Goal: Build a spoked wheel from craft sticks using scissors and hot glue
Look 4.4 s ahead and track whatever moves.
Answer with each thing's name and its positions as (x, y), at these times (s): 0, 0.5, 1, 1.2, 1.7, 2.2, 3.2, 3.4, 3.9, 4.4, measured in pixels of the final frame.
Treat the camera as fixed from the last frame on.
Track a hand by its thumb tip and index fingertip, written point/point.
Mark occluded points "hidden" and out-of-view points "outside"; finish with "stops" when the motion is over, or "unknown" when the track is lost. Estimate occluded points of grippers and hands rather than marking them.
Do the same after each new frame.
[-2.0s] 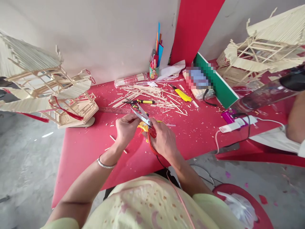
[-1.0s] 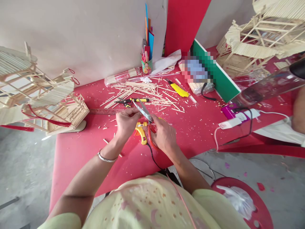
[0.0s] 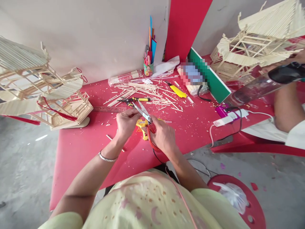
red and yellow handled scissors: (149, 120) (186, 122) (183, 128) stops
short wooden stick piece: (142, 115) (119, 124) (102, 143) (103, 145) (107, 144) stops
left hand: (141, 114)/(142, 112) (121, 126)/(119, 124) (102, 143)/(103, 143) (106, 146)/(106, 144) (109, 145)/(107, 147) (109, 144)/(108, 146) (109, 143)/(106, 146) stops
right hand: (145, 126)/(151, 116) (181, 127)/(190, 121) (138, 136)/(145, 130) (142, 134)/(146, 130) (143, 134)/(146, 129) (109, 142)/(110, 139) (117, 144)/(116, 141) stops

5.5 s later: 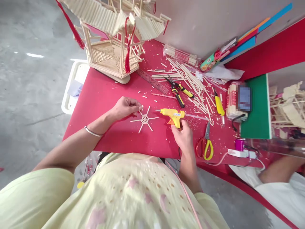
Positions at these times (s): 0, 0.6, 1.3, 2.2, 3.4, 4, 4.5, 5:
yellow hot glue gun: (173, 115) (157, 118) (154, 120) (154, 121) (156, 117) (159, 115) stops
right hand: (174, 124)/(175, 121) (157, 124)/(159, 119) (154, 126)/(157, 122) (154, 127)/(156, 125) (156, 123)/(160, 122) (159, 122)/(162, 118) (160, 124)/(164, 119) (162, 124)/(165, 120)

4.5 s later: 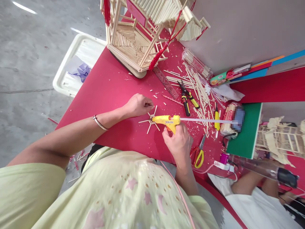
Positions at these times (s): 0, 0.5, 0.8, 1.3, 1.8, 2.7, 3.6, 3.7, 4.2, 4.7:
yellow hot glue gun: (168, 121) (168, 121) (169, 121) (168, 122) (184, 122) (180, 121) stops
short wooden stick piece: (153, 106) (153, 107) (153, 107) (154, 108) (155, 111) stops
left hand: (150, 107)/(151, 108) (150, 107)/(151, 109) (150, 107)/(151, 109) (151, 108)/(151, 109) (156, 113)/(154, 114) (159, 117)/(156, 117) (156, 111)/(154, 112) stops
right hand: (167, 128)/(173, 125) (169, 129)/(173, 126) (170, 129)/(173, 126) (170, 130)/(173, 126) (178, 130)/(183, 127) (178, 129)/(181, 125) (177, 129)/(180, 127) stops

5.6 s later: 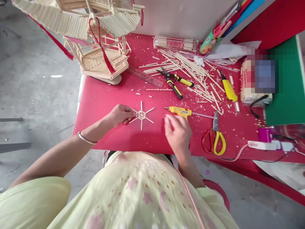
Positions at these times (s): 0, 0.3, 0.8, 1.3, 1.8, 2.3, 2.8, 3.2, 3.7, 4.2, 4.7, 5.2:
left hand: (138, 115)/(137, 116) (139, 115)/(137, 116) (140, 116)/(137, 118) (141, 115)/(137, 118) (140, 116)/(138, 118) (139, 115)/(136, 117) (130, 117)/(130, 117) (124, 114)/(125, 113) (121, 116)/(122, 115) (179, 163)/(181, 161) (138, 129)/(133, 127) (131, 122)/(130, 122)
right hand: (167, 121)/(166, 116) (151, 121)/(147, 117) (151, 122)/(147, 117) (152, 122)/(147, 117) (151, 121)/(147, 117) (151, 121)/(147, 117) (155, 125)/(151, 120) (151, 129)/(149, 128) (190, 119)/(177, 120) (209, 136)/(197, 135) (147, 131)/(149, 126) (140, 130)/(142, 126)

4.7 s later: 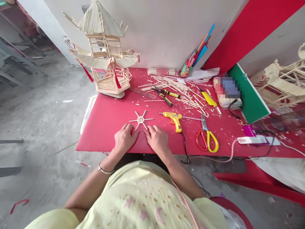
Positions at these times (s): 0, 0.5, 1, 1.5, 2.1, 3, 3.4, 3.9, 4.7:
left hand: (138, 131)/(134, 130) (132, 126)/(131, 127) (131, 125)/(131, 126) (129, 125)/(130, 126) (128, 124)/(129, 116) (127, 124)/(129, 120) (127, 122)/(128, 119) (127, 123)/(129, 120) (156, 126)/(155, 127)
right hand: (146, 131)/(147, 128) (140, 131)/(142, 129) (141, 131)/(142, 131) (146, 129)/(145, 123) (144, 130)/(143, 127) (155, 126)/(154, 126) (178, 99)/(179, 100) (181, 99)/(179, 100) (167, 131)/(165, 123)

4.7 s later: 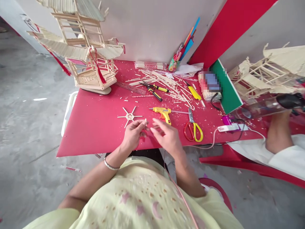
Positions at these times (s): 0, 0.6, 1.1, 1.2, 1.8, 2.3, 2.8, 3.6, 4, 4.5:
red and yellow handled scissors: (192, 123) (202, 123) (139, 115) (136, 114) (134, 109) (135, 110) (140, 108) (140, 102) (136, 108) (133, 106)
short wooden stick piece: (147, 126) (139, 117) (130, 110) (127, 108) (127, 102) (128, 101) (126, 99) (128, 103) (125, 100) (121, 99)
left hand: (147, 122)/(147, 123) (141, 117)/(140, 116) (131, 107)/(132, 107) (129, 106)/(130, 107) (127, 102)/(130, 103) (129, 100)/(129, 100) (125, 97)/(125, 98) (127, 102)/(129, 103) (124, 99)/(124, 99) (123, 98)/(125, 97)
right hand: (159, 127)/(156, 119) (197, 128)/(209, 122) (134, 122)/(140, 110) (131, 120)/(137, 108) (129, 114)/(136, 106) (131, 112)/(134, 109) (134, 110)/(138, 106) (130, 104)/(134, 101) (136, 114)/(137, 103) (136, 112)/(134, 101)

